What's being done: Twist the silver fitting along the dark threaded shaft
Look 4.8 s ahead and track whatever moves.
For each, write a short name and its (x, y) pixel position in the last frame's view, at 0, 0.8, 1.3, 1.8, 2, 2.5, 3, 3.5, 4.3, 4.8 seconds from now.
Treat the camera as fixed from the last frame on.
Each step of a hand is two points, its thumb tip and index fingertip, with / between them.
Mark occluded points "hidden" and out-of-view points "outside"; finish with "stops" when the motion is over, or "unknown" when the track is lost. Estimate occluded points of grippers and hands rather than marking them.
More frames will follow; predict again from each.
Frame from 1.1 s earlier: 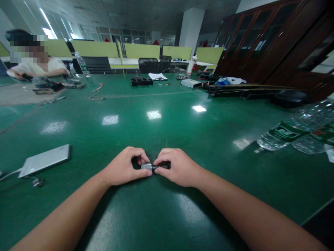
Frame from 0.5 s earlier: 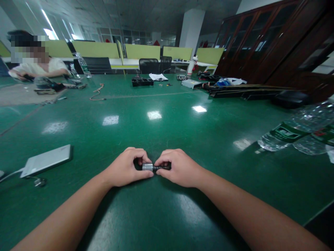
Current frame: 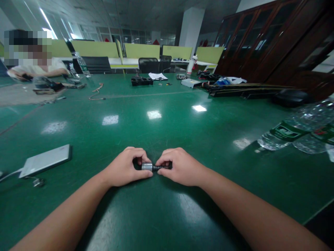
black coil spring: (163, 167) (166, 167) (177, 164) (162, 166) (162, 165) (162, 166) (163, 166) (165, 166) (175, 163) (162, 165)
right hand: (160, 172)/(155, 169) (166, 171)/(163, 169) (177, 169)/(173, 167) (157, 170)/(153, 167) (157, 169)/(154, 167) (156, 172)/(152, 168) (159, 172)/(155, 169) (162, 172)/(159, 169) (173, 168)/(170, 165) (158, 170)/(153, 166)

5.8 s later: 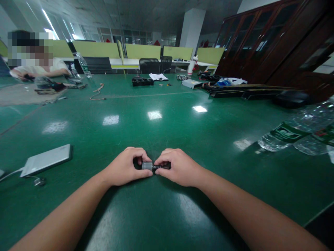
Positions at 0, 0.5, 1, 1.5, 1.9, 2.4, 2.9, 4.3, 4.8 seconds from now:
black coil spring: (162, 167) (163, 167) (163, 167) (165, 166) (166, 167) (170, 167) (174, 165) (163, 168) (163, 168)
right hand: (157, 171)/(154, 168) (158, 172)/(155, 169) (158, 172)/(155, 169) (162, 172)/(159, 169) (163, 172)/(159, 169) (167, 171)/(164, 169) (172, 170)/(169, 168) (158, 173)/(155, 170) (159, 175)/(157, 170)

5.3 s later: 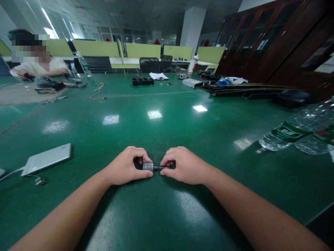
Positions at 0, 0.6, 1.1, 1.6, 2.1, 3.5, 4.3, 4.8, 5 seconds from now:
black coil spring: (166, 167) (170, 166) (176, 164) (161, 164) (162, 166) (171, 166) (164, 165) stops
right hand: (163, 172)/(161, 169) (167, 172)/(165, 168) (172, 169)/(170, 167) (158, 169)/(154, 166) (156, 171)/(153, 167) (168, 171)/(164, 169) (163, 169)/(158, 165) (157, 167)/(153, 165) (156, 172)/(153, 167)

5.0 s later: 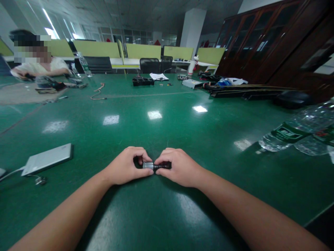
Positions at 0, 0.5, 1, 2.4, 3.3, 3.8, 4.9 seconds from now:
black coil spring: (163, 166) (164, 166) (165, 166) (174, 165) (162, 167) (163, 167) (173, 166)
right hand: (157, 172)/(154, 168) (159, 171)/(155, 169) (161, 172)/(157, 169) (171, 169)/(167, 168) (156, 171)/(154, 169) (159, 172)/(156, 169) (172, 170)/(168, 169)

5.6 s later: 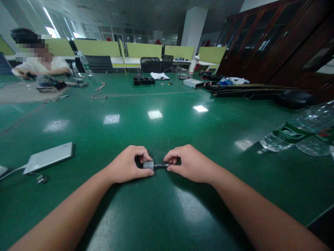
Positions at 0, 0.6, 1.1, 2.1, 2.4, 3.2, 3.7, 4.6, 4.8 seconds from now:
black coil spring: (169, 165) (164, 164) (165, 165) (174, 164) (179, 162) (165, 165) (164, 166) (168, 166) (168, 166)
right hand: (169, 168)/(163, 165) (159, 169)/(155, 167) (160, 169)/(156, 167) (171, 169)/(167, 167) (179, 166)/(174, 165) (161, 169)/(156, 166) (159, 171)/(155, 169) (165, 171)/(160, 168) (165, 172)/(162, 168)

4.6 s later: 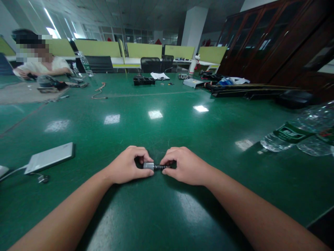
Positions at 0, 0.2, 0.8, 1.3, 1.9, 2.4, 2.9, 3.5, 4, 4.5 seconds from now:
black coil spring: (167, 166) (168, 167) (177, 165) (174, 164) (165, 166) (165, 167) (165, 167) (169, 167) (174, 166) (178, 165)
right hand: (165, 171)/(160, 168) (165, 172)/(162, 168) (174, 171)/(172, 170) (171, 169)/(167, 166) (163, 171)/(158, 168) (160, 171)/(157, 169) (162, 172)/(158, 169) (166, 172)/(163, 169) (172, 171)/(169, 169) (176, 171)/(172, 168)

